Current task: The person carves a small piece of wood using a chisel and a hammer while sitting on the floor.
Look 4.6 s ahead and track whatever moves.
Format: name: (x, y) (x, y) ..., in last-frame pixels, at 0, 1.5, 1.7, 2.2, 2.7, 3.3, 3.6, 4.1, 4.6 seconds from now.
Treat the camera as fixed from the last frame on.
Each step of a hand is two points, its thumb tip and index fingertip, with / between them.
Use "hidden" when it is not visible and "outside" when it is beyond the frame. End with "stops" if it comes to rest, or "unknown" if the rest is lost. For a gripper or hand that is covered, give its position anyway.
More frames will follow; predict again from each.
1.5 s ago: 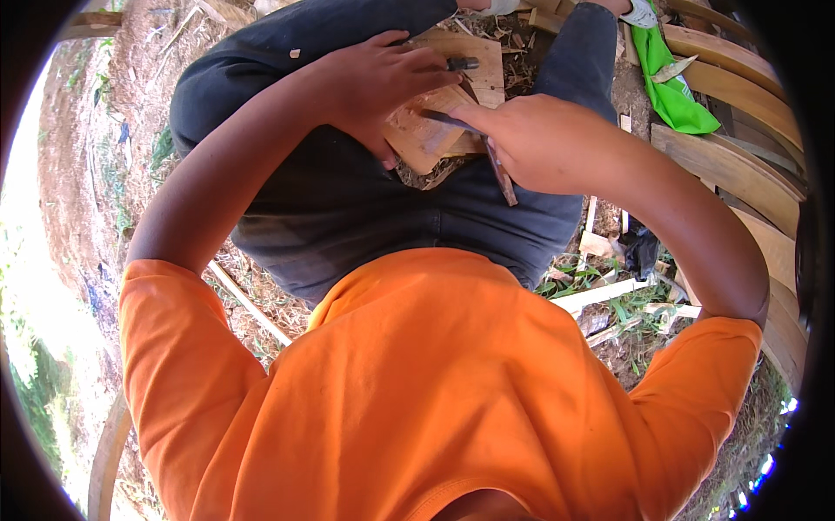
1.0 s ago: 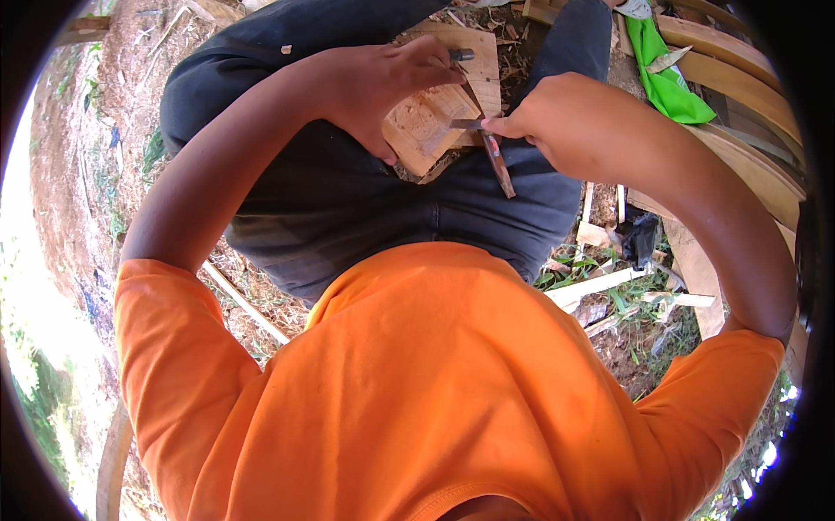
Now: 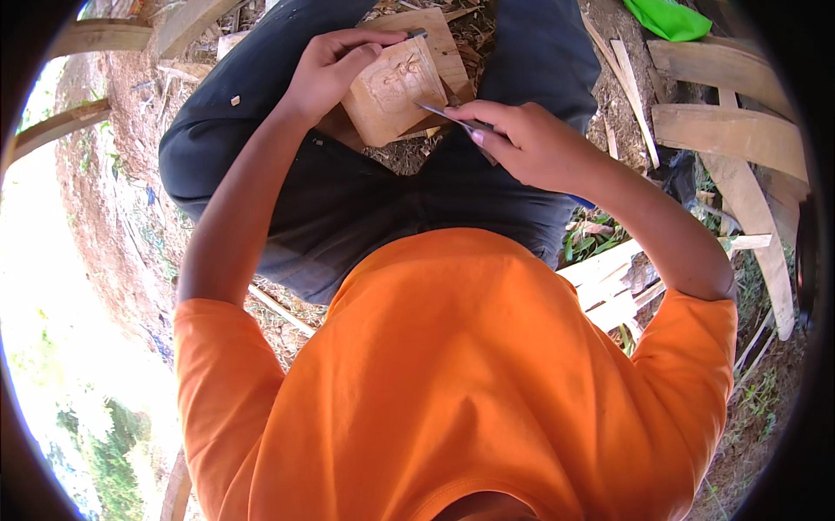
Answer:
small carved wooden block: (394, 90) (383, 86) (378, 84) (371, 89) (375, 90) (361, 84) (366, 85) (360, 85) (356, 82)
blue-handled chisel: (501, 138) (488, 123) (471, 113) (462, 115) (481, 112) (445, 105) (478, 94) (449, 107) (445, 92)
left hand: (377, 50)/(401, 41) (339, 47)/(362, 41) (336, 47)/(358, 42) (386, 105)/(320, 66) (388, 138)/(338, 73) (375, 134)/(320, 72) (380, 135)/(325, 72) (375, 136)/(319, 72) (376, 127)/(310, 72)
right hand: (479, 136)/(457, 120) (469, 106)/(446, 98) (451, 99)/(430, 91) (442, 101)/(420, 90) (453, 101)/(434, 98) (413, 89)/(396, 81) (444, 88)/(421, 83) (423, 96)/(402, 87) (406, 79)/(384, 70)

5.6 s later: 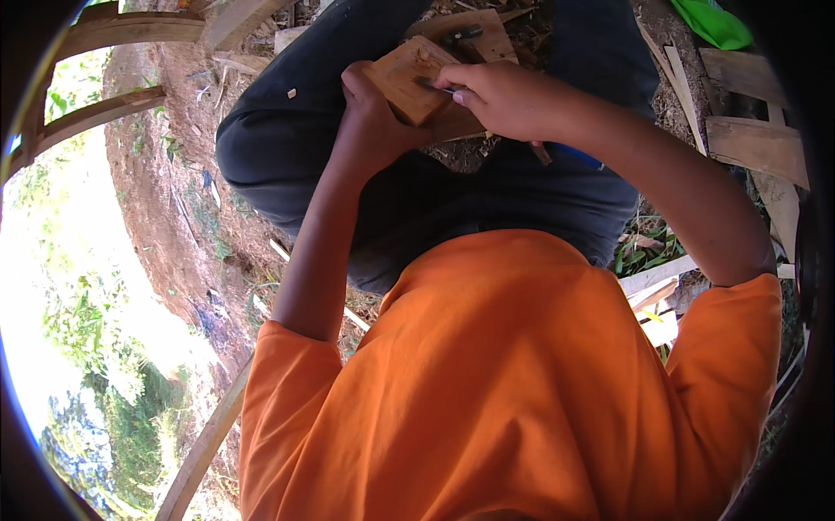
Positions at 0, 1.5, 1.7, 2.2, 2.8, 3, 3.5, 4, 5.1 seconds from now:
small carved wooden block: (411, 81) (418, 86) (430, 88) (426, 89) (417, 82) (424, 86) (431, 88) stops
blue-handled chisel: (496, 112) (497, 118) (538, 120) (524, 128) (495, 120) (536, 120) (542, 128) (530, 124) (542, 128)
left hand: (433, 128)/(373, 64) (436, 133)/(382, 66) (437, 135)/(387, 65) (434, 139)/(387, 67) (430, 137)/(378, 67) (431, 138)/(383, 66) stops
right hand: (459, 92)/(441, 86) (466, 98)/(447, 85) (508, 114)/(486, 102) (494, 122)/(475, 115) (462, 104)/(446, 91) (502, 110)/(480, 98) (512, 116)/(493, 111) (501, 114)/(485, 110) (511, 119)/(490, 109)

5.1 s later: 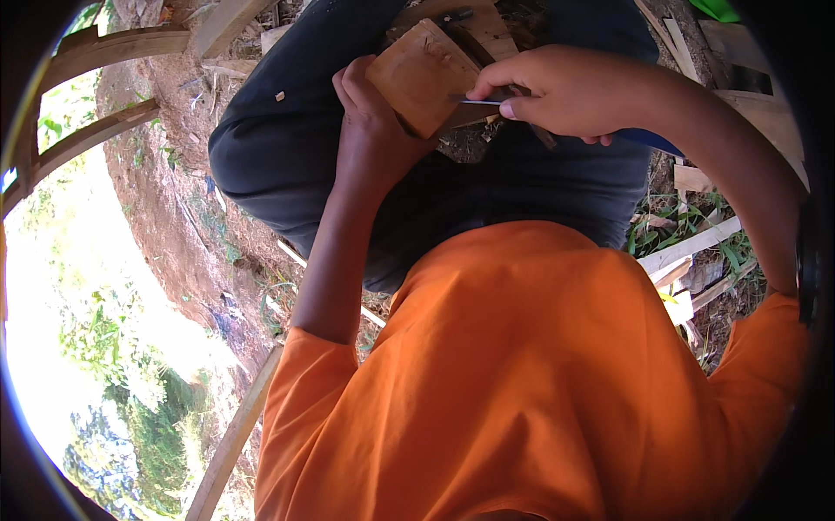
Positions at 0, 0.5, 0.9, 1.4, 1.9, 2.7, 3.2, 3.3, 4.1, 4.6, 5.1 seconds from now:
small carved wooden block: (423, 78) (425, 80) (423, 79) (407, 73) (413, 75) (416, 75) (398, 52) (408, 68) (394, 77) (388, 62) (411, 80)
blue-handled chisel: (544, 112) (534, 113) (526, 115) (490, 102) (510, 123) (531, 98) (532, 109) (535, 118) (554, 117) stops
left hand: (435, 128)/(375, 56) (436, 124)/(378, 57) (435, 126)/(376, 57) (432, 126)/(362, 60) (445, 127)/(365, 62) (435, 127)/(361, 54) (395, 102)/(413, 53) (391, 106)/(423, 69) (391, 114)/(406, 76) (404, 118)/(398, 77) (427, 132)/(337, 62)
right hand: (511, 105)/(487, 95) (503, 108)/(485, 102) (492, 108)/(477, 102) (449, 86)/(433, 78) (467, 110)/(453, 105) (493, 89)/(471, 72) (530, 59)/(498, 57) (536, 70)/(505, 67) (562, 76)/(524, 65) (568, 76)/(526, 66) (570, 74)/(523, 66)

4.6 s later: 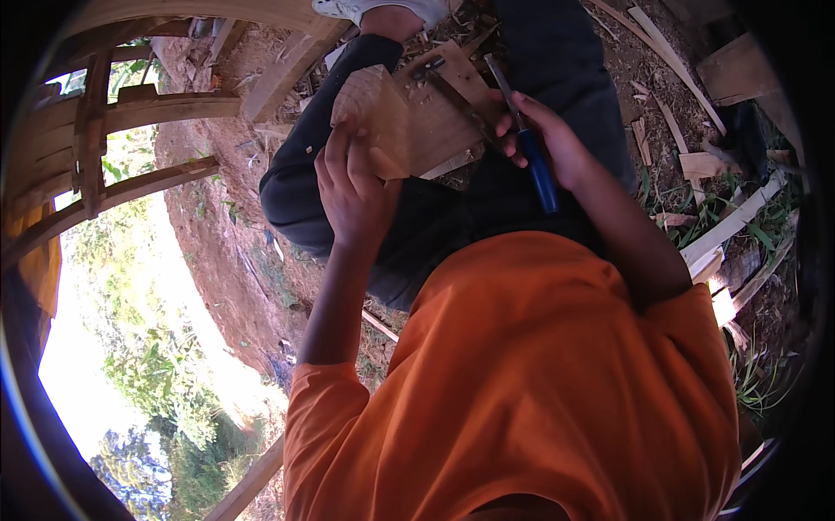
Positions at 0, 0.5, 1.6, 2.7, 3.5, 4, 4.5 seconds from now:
small carved wooden block: (374, 117) (403, 129) (423, 126) (421, 129) (421, 129) (421, 129) (413, 123)
blue-handled chisel: (524, 133) (520, 131) (516, 133) (511, 150) (514, 159) (463, 82) (447, 25)
left hand: (396, 158)/(374, 126) (422, 168)/(344, 123) (431, 159)/(386, 98) (413, 150)/(413, 157) (406, 174)/(419, 182) (374, 156)/(392, 160) (432, 161)/(386, 102)
right hand: (516, 92)/(491, 96) (517, 89)/(488, 97) (519, 110)/(487, 92) (524, 167)/(501, 146) (526, 175)/(508, 153) (505, 45)/(491, 26) outside

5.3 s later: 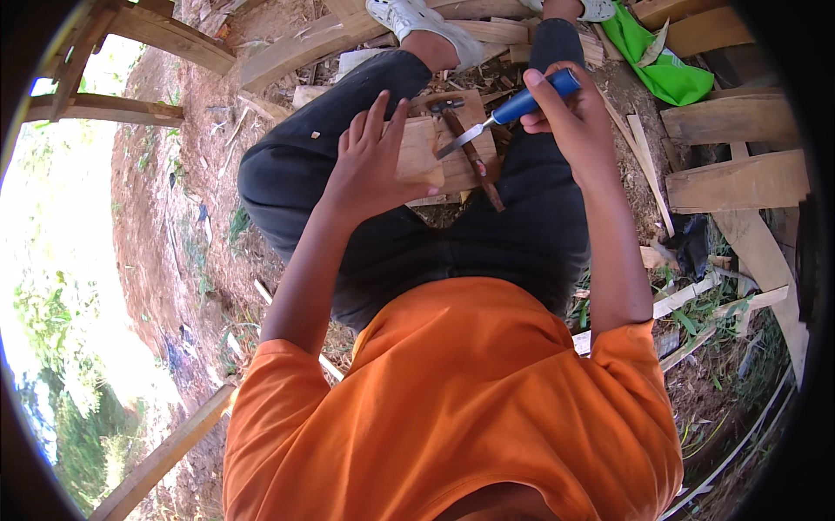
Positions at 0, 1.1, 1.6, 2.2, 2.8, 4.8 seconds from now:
blue-handled chisel: (497, 117) (429, 81) (436, 74) (448, 78) (461, 84) (464, 94)
small hammer with wooden handle: (471, 154) (481, 143) (506, 165) (535, 165) (609, 123) (660, 112)
left hand: (427, 179)/(409, 105) (463, 72)/(450, 79) (468, 64)/(455, 62) (481, 67)/(468, 71) (506, 82)/(482, 92) (511, 105)/(486, 103)
right hand: (525, 73)/(534, 81) (476, 149)/(480, 129) (501, 153)/(495, 147) (530, 148)/(515, 145) (611, 120)/(588, 111) (631, 112)/(614, 98)

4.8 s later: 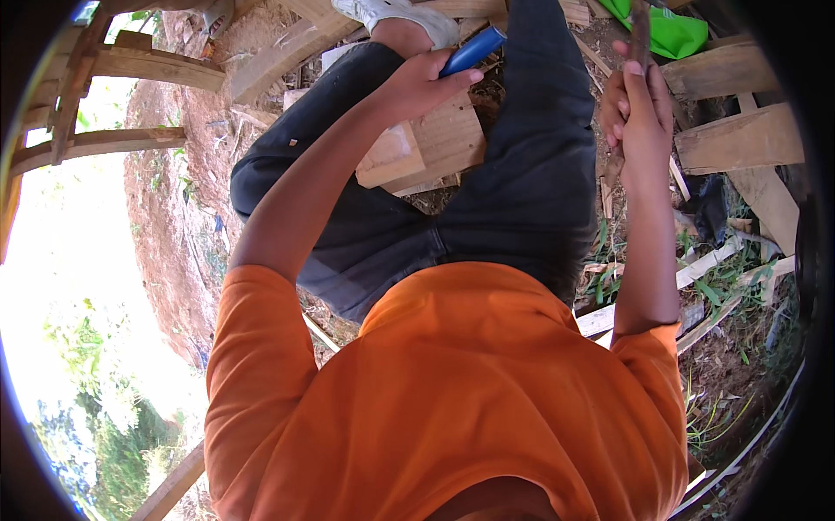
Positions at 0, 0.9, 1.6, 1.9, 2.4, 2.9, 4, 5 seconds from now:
blue-handled chisel: (434, 76) (431, 82) (428, 90) (426, 93) (404, 60) (411, 63) (423, 67) (419, 60)
small hammer with wooden handle: (638, 59) (592, 89) (565, 113) (564, 118) (592, 133) (590, 115) (561, 83) (594, 69)
left hand: (483, 79)/(461, 81) (469, 84)/(450, 85) (470, 93)/(447, 95) (466, 97)/(447, 97) (436, 48)/(425, 62) (455, 46)/(430, 67) (472, 56)/(443, 68) (466, 51)/(438, 66)
right hand: (609, 65)/(589, 53) (582, 83)/(565, 73) (559, 101)/(546, 98) (557, 108)/(543, 102) (587, 119)/(570, 108) (584, 110)/(563, 97) (561, 58)/(535, 47) (571, 59)/(553, 49)

